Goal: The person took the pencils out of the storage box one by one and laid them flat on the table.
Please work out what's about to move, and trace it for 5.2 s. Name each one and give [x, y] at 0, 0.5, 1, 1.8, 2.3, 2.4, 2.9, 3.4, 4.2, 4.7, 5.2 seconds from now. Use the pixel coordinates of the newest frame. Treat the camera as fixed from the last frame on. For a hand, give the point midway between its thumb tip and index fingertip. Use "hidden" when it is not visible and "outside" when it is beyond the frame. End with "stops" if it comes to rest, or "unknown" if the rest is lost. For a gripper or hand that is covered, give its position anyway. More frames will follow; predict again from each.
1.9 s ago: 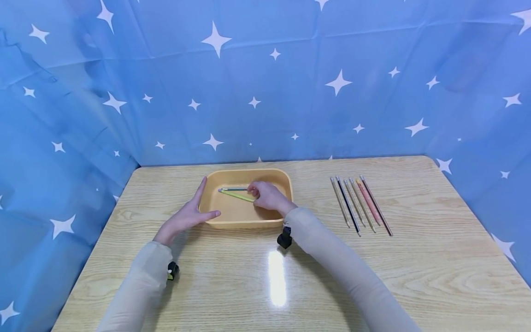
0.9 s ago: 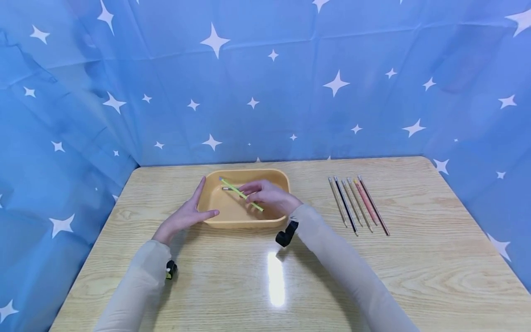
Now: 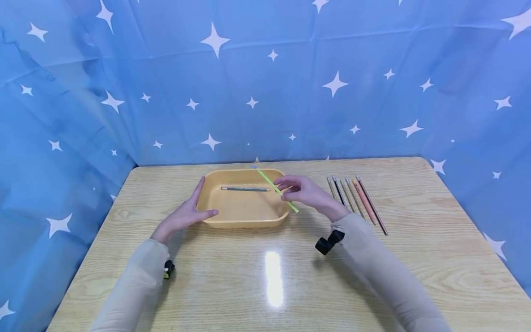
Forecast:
lime green pencil: [276, 189] [299, 190] [322, 195] [330, 200] [324, 202] [321, 202] [309, 204] stops
right hand: [284, 191] [306, 192] [330, 196] [338, 202] [338, 202] [337, 202] [318, 204] [309, 203] [311, 196] [280, 185] [248, 191]

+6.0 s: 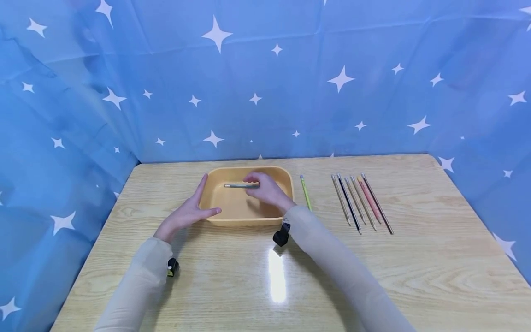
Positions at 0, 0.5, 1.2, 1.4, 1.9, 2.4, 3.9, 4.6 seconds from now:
teal blue pencil: [248, 186] [246, 189] [242, 195] [241, 196] [240, 198] [242, 190] [291, 185] [316, 192]
right hand: [251, 186] [253, 190] [253, 196] [252, 196] [248, 200] [249, 194] [298, 186] [324, 197]

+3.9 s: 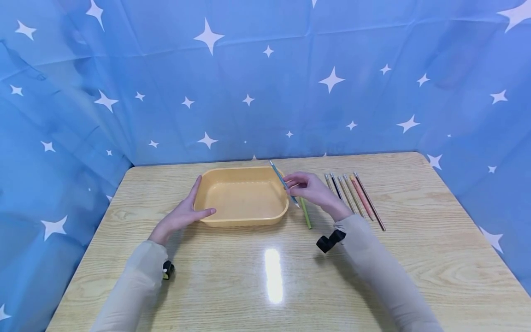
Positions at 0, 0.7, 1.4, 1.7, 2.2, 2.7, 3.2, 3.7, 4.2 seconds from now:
teal blue pencil: [285, 184] [309, 191] [316, 195] stops
right hand: [291, 186] [317, 196] [324, 200] [324, 199] [323, 196] [331, 189] [347, 179] [356, 173] [358, 167]

